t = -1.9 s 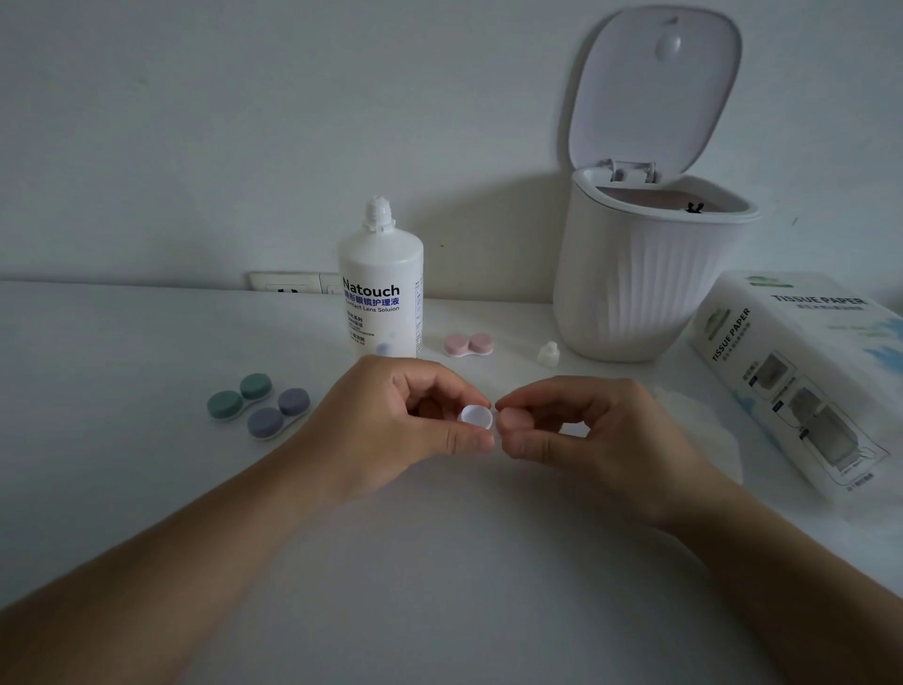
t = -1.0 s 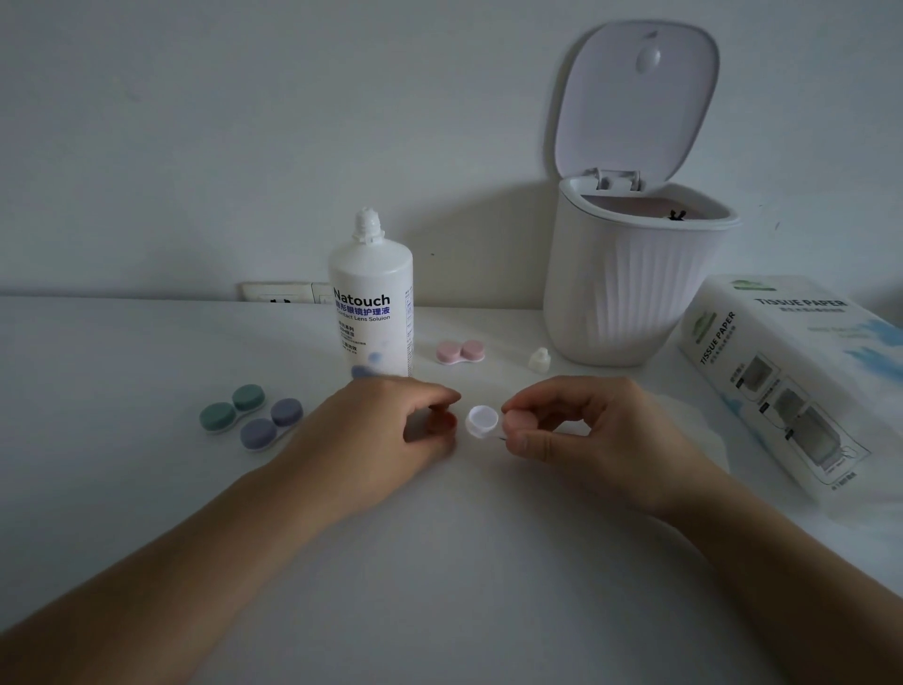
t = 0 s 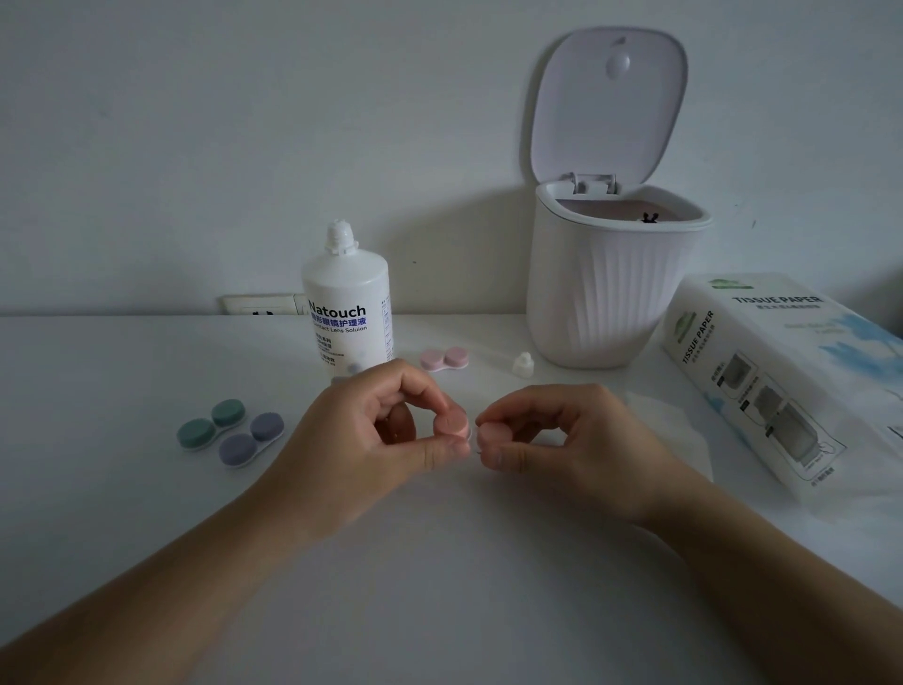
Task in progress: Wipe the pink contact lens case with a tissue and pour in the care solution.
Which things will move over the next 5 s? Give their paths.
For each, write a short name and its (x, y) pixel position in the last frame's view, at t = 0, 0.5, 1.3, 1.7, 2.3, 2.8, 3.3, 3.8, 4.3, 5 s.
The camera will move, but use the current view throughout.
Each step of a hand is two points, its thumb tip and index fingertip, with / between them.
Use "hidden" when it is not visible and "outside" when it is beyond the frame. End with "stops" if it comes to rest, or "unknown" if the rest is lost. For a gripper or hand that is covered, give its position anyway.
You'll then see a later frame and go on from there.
salmon-pink contact lens case: (476, 435) (473, 439) (475, 439) (476, 439) (475, 438) (476, 435) (474, 439) (474, 440) (475, 441) (466, 457)
salmon-pink lens case cap: (451, 424) (452, 433) (455, 437) (456, 434) (455, 434) (456, 430) (455, 435) (454, 437) (455, 440) (446, 456)
left hand: (467, 446)/(447, 418) (465, 457)/(451, 430) (466, 457)/(462, 432) (463, 468)/(477, 412) (468, 465)/(473, 403) (468, 458)/(455, 411) (465, 451)/(454, 437) (462, 448)/(453, 442) (458, 462)/(455, 442) (462, 488)/(460, 451)
right hand: (485, 457)/(483, 435) (481, 456)/(477, 430) (482, 458)/(478, 430) (482, 458)/(479, 425) (482, 458)/(475, 426) (482, 456)/(476, 422) (480, 458)/(474, 425) (480, 460)/(474, 425) (481, 462)/(475, 425) (477, 479)/(461, 449)

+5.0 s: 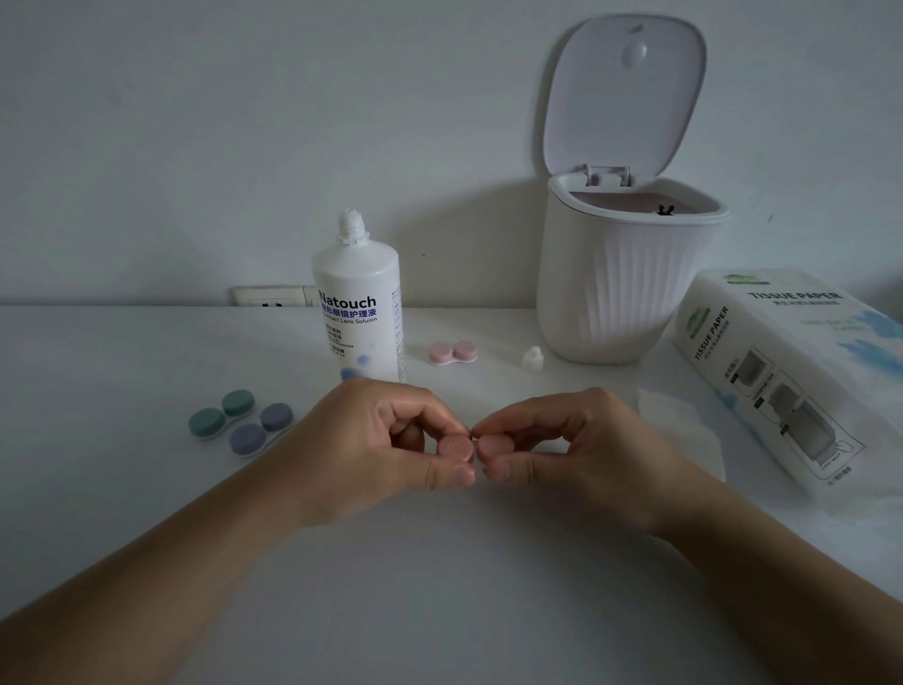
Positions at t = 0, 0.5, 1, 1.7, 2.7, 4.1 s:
salmon-pink contact lens case: (476, 449) (470, 452) (389, 454) (309, 452) stops
salmon-pink lens case cap: (456, 448) (450, 452) (370, 448) (289, 455) stops
pink contact lens case with white wells: (453, 353) (453, 353) (453, 353) (451, 353) (483, 479) (472, 494)
pink lens case cap: (464, 349) (464, 349) (464, 349) (463, 350) (501, 475) (489, 490)
pink lens case cap: (440, 352) (440, 352) (440, 352) (437, 351) (464, 475) (455, 492)
left hand: (472, 480)/(469, 443) (465, 478)/(464, 446) (384, 469)/(378, 447) (310, 467)/(297, 456) (487, 497)/(471, 469) (487, 511)/(483, 468)
right hand: (486, 472)/(470, 442) (483, 466)/(475, 431) (495, 414)/(490, 403) (455, 349)/(467, 352) (490, 494)/(496, 459) (479, 503)/(490, 480)

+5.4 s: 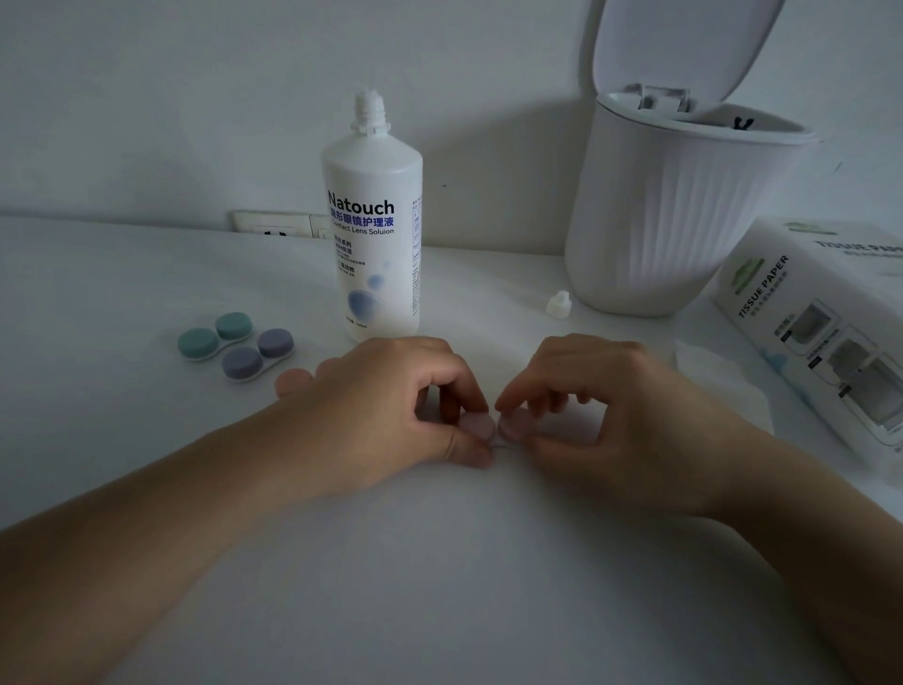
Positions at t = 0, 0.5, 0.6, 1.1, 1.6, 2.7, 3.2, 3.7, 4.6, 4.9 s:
pink lens case cap: (515, 424) (521, 421) (520, 420) (552, 355) (557, 358) hidden hidden (561, 356) stops
left hand: (509, 456)/(496, 403) (511, 458)/(497, 405) (511, 456)/(497, 406) (513, 455)/(495, 406) (510, 451)/(495, 406) (506, 451)/(502, 415) (503, 447)/(484, 429) (513, 457)/(501, 380) (492, 439)/(492, 410) (500, 454)/(494, 378)
right hand: (518, 435)/(504, 422) (505, 433)/(499, 402) (502, 433)/(502, 418) (542, 366)/(539, 352) (547, 363)/(549, 337) (512, 443)/(511, 416) (507, 445)/(530, 426) stops

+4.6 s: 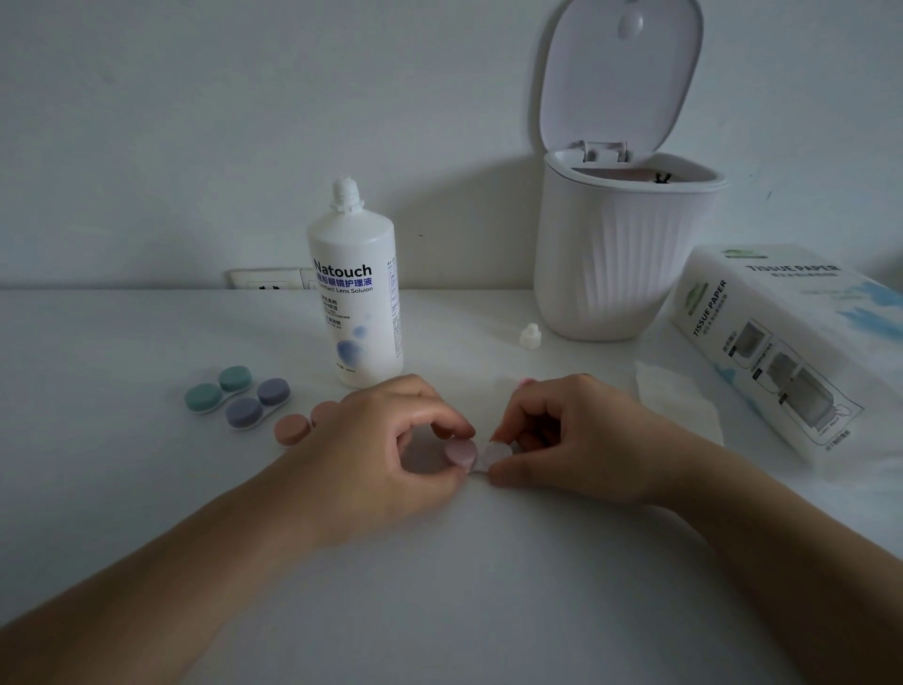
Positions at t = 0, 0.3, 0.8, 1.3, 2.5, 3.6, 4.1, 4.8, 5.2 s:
pink contact lens case with white wells: (478, 455) (479, 454) (479, 453) (478, 460) (484, 441) (474, 429) (517, 350) (583, 130) (591, 148)
pink lens case cap: (461, 451) (461, 450) (460, 447) (440, 404) hidden hidden (440, 415) stops
white tissue: (679, 405) (679, 405) (679, 405) (679, 405) (679, 405) (654, 407) (665, 378) (652, 381) (651, 378)
left hand: (468, 465)/(469, 439) (475, 479)/(469, 410) (478, 468)/(484, 436) (457, 408)/(434, 391) (479, 463)/(469, 430) (464, 447)/(457, 434) (504, 363)/(501, 348) (580, 136)/(566, 137) (586, 136)/(592, 148)
right hand: (488, 474)/(506, 451) (487, 472)/(502, 450) (487, 474)/(505, 452) (489, 475)/(502, 452) (498, 460)/(501, 436) (643, 391)/(647, 404) (647, 363)/(650, 360) (634, 366)/(634, 372) (634, 363)/(630, 357)

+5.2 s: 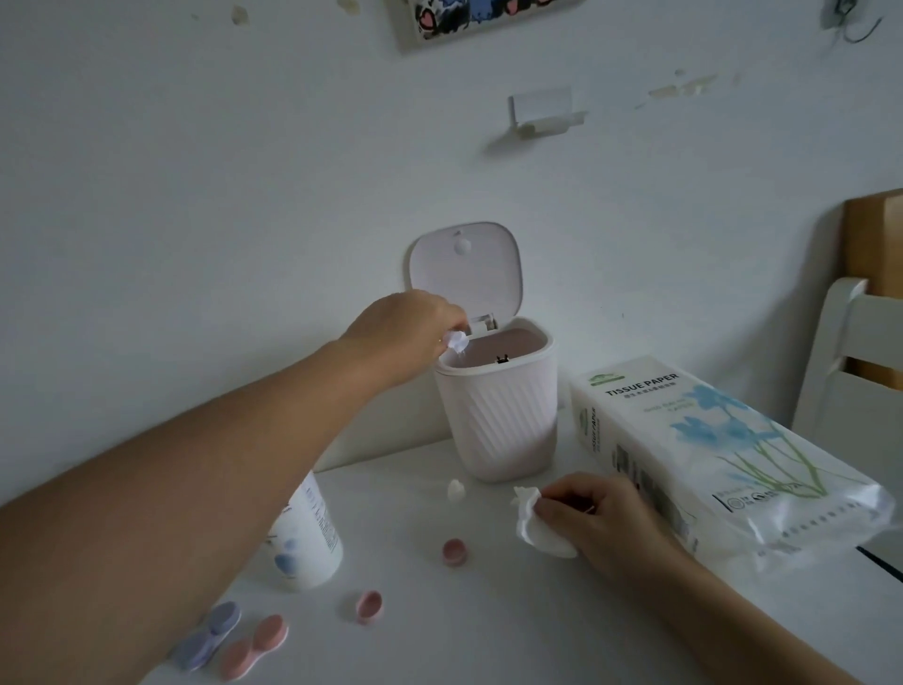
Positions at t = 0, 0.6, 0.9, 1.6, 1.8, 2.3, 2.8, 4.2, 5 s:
pink contact lens case with white wells: (454, 340) (463, 338) (464, 344) (465, 360) (459, 338) (407, 420) (382, 535) (387, 561) (384, 562)
white tissue: (539, 525) (543, 525) (542, 527) (542, 527) (542, 527) (539, 526) (521, 532) (373, 560) (384, 587)
left hand: (447, 335)/(456, 339) (442, 316)/(467, 326) (439, 319)/(456, 337) (442, 328)/(464, 345) (444, 324)/(461, 331) (404, 435)/(392, 425) (376, 559)/(372, 532) (390, 580)/(381, 550) (383, 569)/(378, 533)
right hand: (534, 506)/(527, 504) (541, 504)/(528, 506) (534, 503)/(529, 508) (537, 506)/(529, 508) (538, 507)/(530, 509) (541, 502)/(533, 503) (546, 508)/(535, 511) (400, 541)/(400, 556) (396, 560)/(413, 591)

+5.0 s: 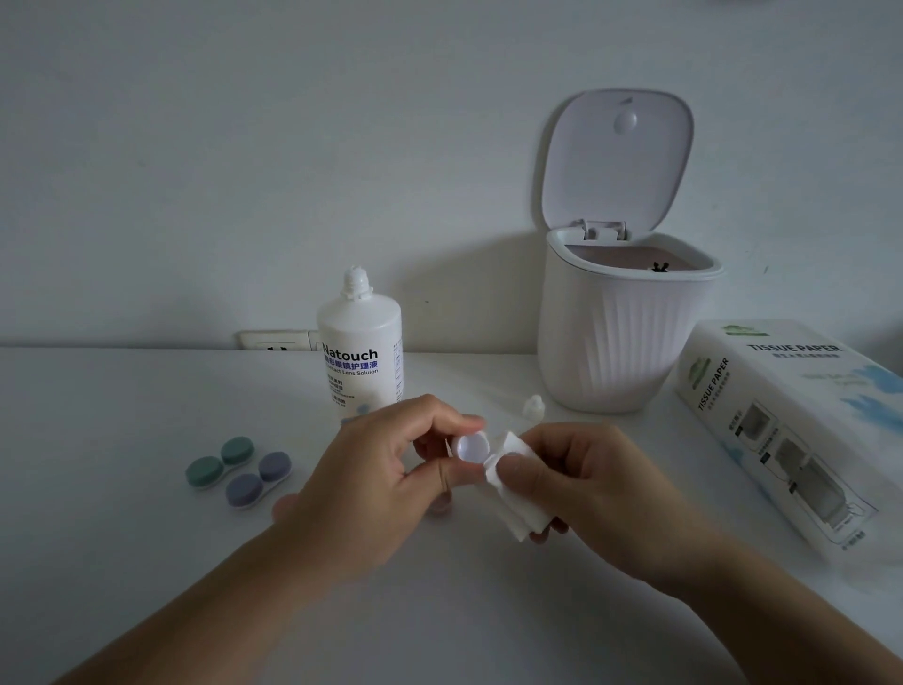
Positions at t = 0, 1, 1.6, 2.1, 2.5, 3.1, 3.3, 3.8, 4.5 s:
pink contact lens case with white wells: (487, 456) (484, 443) (460, 438) (485, 456) (495, 447) (484, 430) (496, 448) (501, 470) (504, 467)
white tissue: (516, 483) (514, 483) (547, 411) (519, 446) (529, 452) (517, 449) (527, 474) (531, 476) (530, 460)
left hand: (486, 463)/(483, 423) (473, 449)/(487, 413) (455, 434)/(487, 392) (490, 457)/(488, 443) (493, 478)/(489, 422) (472, 452)/(483, 406) (488, 463)/(498, 423) (507, 486)/(480, 455) (518, 485)/(491, 456)
right hand: (494, 457)/(503, 496) (500, 456)/(507, 494) (564, 384)/(539, 427) (511, 428)/(504, 474) (517, 430)/(513, 474) (527, 410)/(505, 464) (507, 443)/(488, 455) (517, 440)/(516, 485) (520, 424)/(517, 477)

